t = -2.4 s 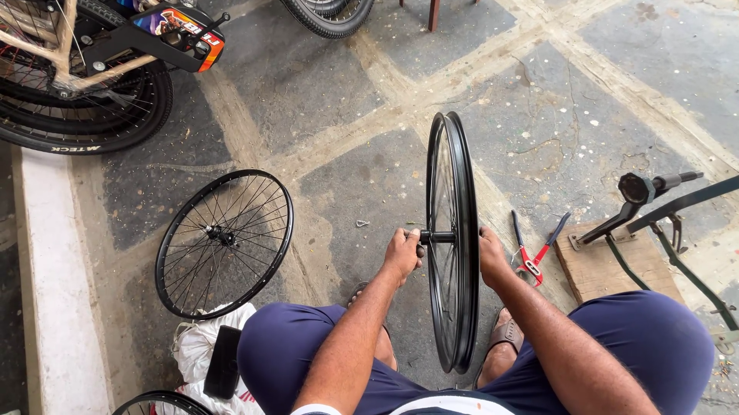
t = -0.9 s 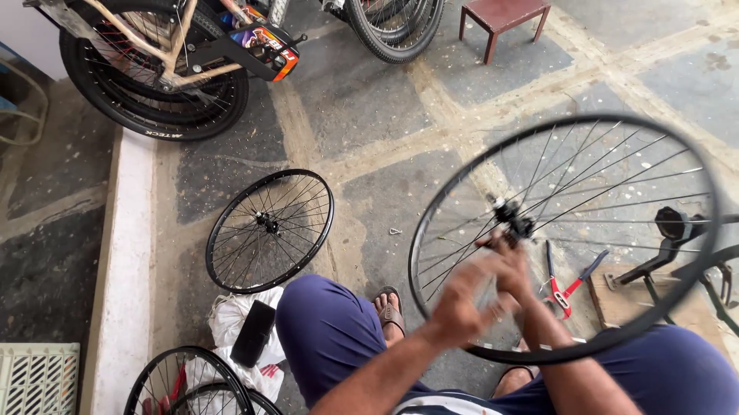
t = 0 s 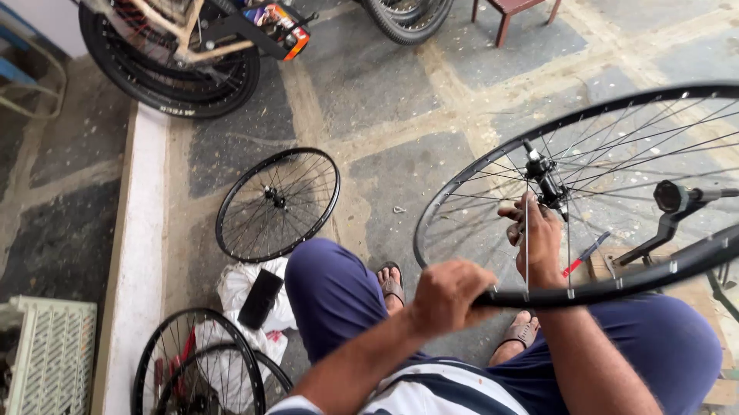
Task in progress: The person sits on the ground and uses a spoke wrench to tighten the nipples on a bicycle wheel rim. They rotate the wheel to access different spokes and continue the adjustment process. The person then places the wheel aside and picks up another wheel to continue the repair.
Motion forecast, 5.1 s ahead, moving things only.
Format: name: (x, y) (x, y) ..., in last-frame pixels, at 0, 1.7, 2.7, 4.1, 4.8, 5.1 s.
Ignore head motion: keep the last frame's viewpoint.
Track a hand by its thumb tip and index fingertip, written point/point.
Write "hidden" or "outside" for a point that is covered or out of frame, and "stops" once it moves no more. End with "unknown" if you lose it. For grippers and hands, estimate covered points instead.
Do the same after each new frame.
black spoked bicycle wheel: (566, 190) (177, 385) (203, 414) (212, 335) stops
black spoked bicycle wheel: (277, 203) hidden hidden (246, 197) (325, 139) (382, 146)
left hand: (514, 314)/(493, 279) outside outside (286, 250)/(273, 253) (306, 167)/(283, 173) (356, 144)/(340, 147)
right hand: (532, 193)/(520, 206) (458, 298)/(463, 299) (464, 296)/(473, 293) (522, 281)/(541, 279) (581, 270)/(598, 273) (587, 275)/(602, 278)

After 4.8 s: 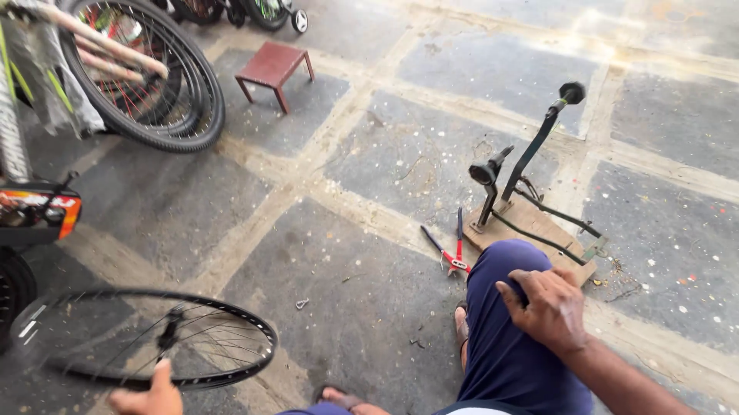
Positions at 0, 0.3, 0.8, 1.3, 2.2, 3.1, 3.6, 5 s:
black spoked bicycle wheel: (156, 337) (220, 306) (409, 284) (436, 299) (428, 303) (432, 287) (423, 291) (431, 290)
left hand: (166, 367)/(141, 396) (202, 310)/(187, 324) (376, 313)/(365, 319) (409, 335)/(387, 321) (410, 330)/(393, 317) (422, 348)/(398, 321) (422, 332)/(391, 294) (443, 378)/(409, 335)
right hand: (499, 284)/(512, 276) (506, 284)/(519, 278) (448, 256)/(457, 248) (449, 250)/(451, 242) (434, 254)/(435, 257) (445, 233)/(439, 256) (444, 233)/(432, 259) (437, 240)/(431, 261)

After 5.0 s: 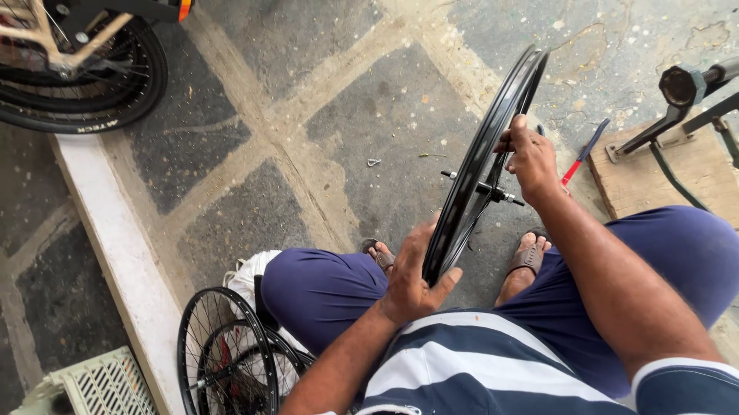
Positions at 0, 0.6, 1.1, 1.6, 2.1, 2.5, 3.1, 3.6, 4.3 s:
black spoked bicycle wheel: (485, 175) (490, 184) (484, 187) (457, 195) (481, 199) (482, 193) (469, 181) (459, 185) (454, 189)
small round metal spoke wrench: hidden hidden hidden hidden (524, 136) (496, 140) (427, 199) (430, 200) (425, 207)
left hand: (457, 267)/(436, 217) (461, 253)/(445, 196) (459, 270)/(439, 215) (409, 209)/(416, 181) (447, 226)/(456, 180) (428, 177)/(421, 178) (404, 159)/(392, 159) (404, 161)/(391, 159) (412, 162)/(400, 161)
right hand: (522, 117)/(501, 141) (525, 124)/(509, 149) (513, 125)/(496, 154) (512, 132)/(514, 140) (511, 141)/(521, 135) (499, 143)/(504, 140) (425, 216)/(424, 198) (428, 218)/(426, 201) (422, 223)/(429, 207)

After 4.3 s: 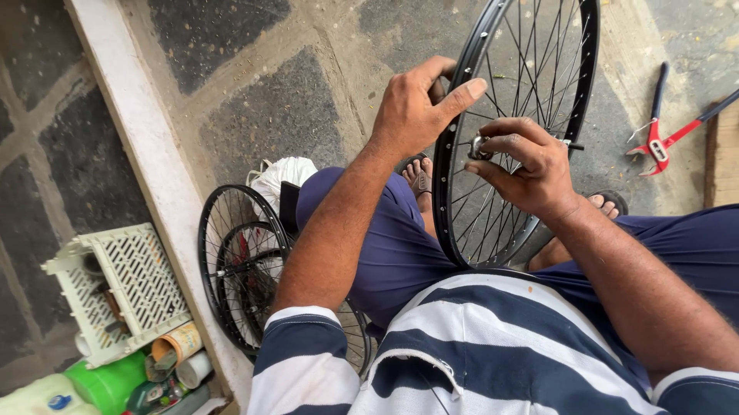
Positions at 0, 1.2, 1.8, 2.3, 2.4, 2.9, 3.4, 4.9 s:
black spoked bicycle wheel: (520, 133) (485, 125) (462, 128) (502, 135) (515, 140) (533, 157) (535, 160) (527, 163)
small round metal spoke wrench: (479, 148) hidden hidden hidden (457, 158) (444, 179) (449, 209) (437, 197)
left hand: (480, 89)/(461, 85) (474, 94)/(460, 87) (470, 76)/(467, 82) (464, 83)/(463, 71) (463, 92)/(455, 79) (447, 92)/(436, 89) (445, 140)/(437, 72) (444, 124)/(427, 117)
right hand: (470, 166)/(483, 149) (465, 134)/(456, 141) (454, 166)/(462, 156) (458, 188)/(449, 142) (456, 194)/(449, 143) (448, 185)/(439, 162) (459, 223)/(453, 207) (447, 201)/(444, 195)

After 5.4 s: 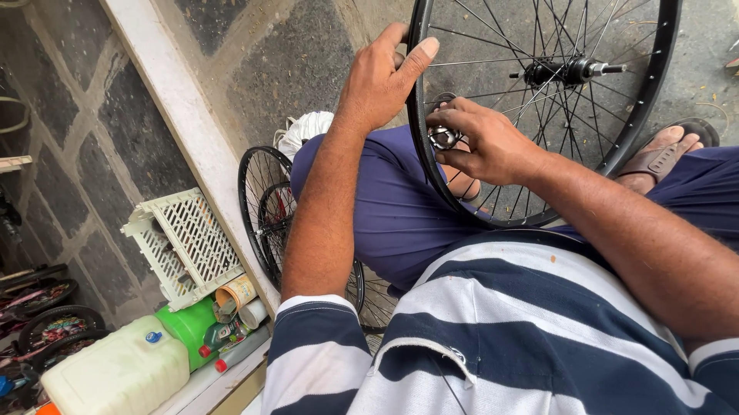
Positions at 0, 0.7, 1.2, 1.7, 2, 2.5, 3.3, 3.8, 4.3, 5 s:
small round metal spoke wrench: (442, 137) (442, 129) (437, 133) (436, 141) (437, 138) (433, 137) (438, 138) (439, 142) (449, 125) (455, 104)
left hand: (433, 45)/(418, 41) (429, 51)/(417, 45) (430, 52)/(416, 43) (431, 53)/(418, 45) (430, 54)/(416, 48) (430, 56)/(416, 46) (436, 56)/(420, 48) (429, 42)/(416, 42) (425, 45)/outside (429, 54)/(418, 9)
right hand: (439, 160)/(427, 120) (448, 140)/(446, 125) (442, 148)/(442, 131) (434, 150)/(436, 132) (436, 147)/(429, 126) (435, 140)/(440, 124) (437, 152)/(440, 122) (441, 151)/(434, 128) (445, 151)/(453, 127) (453, 126)/(457, 105)

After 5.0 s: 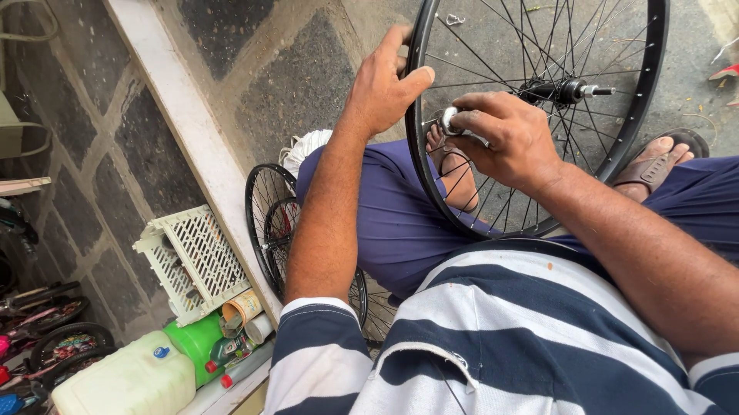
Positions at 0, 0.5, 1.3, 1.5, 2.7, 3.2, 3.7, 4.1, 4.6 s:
small round metal spoke wrench: (451, 120) (439, 130) (437, 123) (445, 130) (435, 108) (442, 110) (435, 108) (432, 103) (432, 110)
left hand: (426, 74)/(415, 33) (436, 79)/(426, 50) (440, 64)/(425, 64) (444, 63)/(426, 67) (439, 59)/(418, 73) (442, 61)/(418, 77) (436, 61)/(416, 74) (434, 60)/(412, 74) (433, 59)/(408, 78)
right hand: (450, 141)/(454, 120) (439, 132)/(433, 121) (442, 141)/(447, 131) (437, 141)/(439, 113) (447, 119)/(439, 103) (436, 123)/(441, 96) (433, 134)/(428, 93) (435, 133)/(426, 95) (435, 120)/(438, 105)

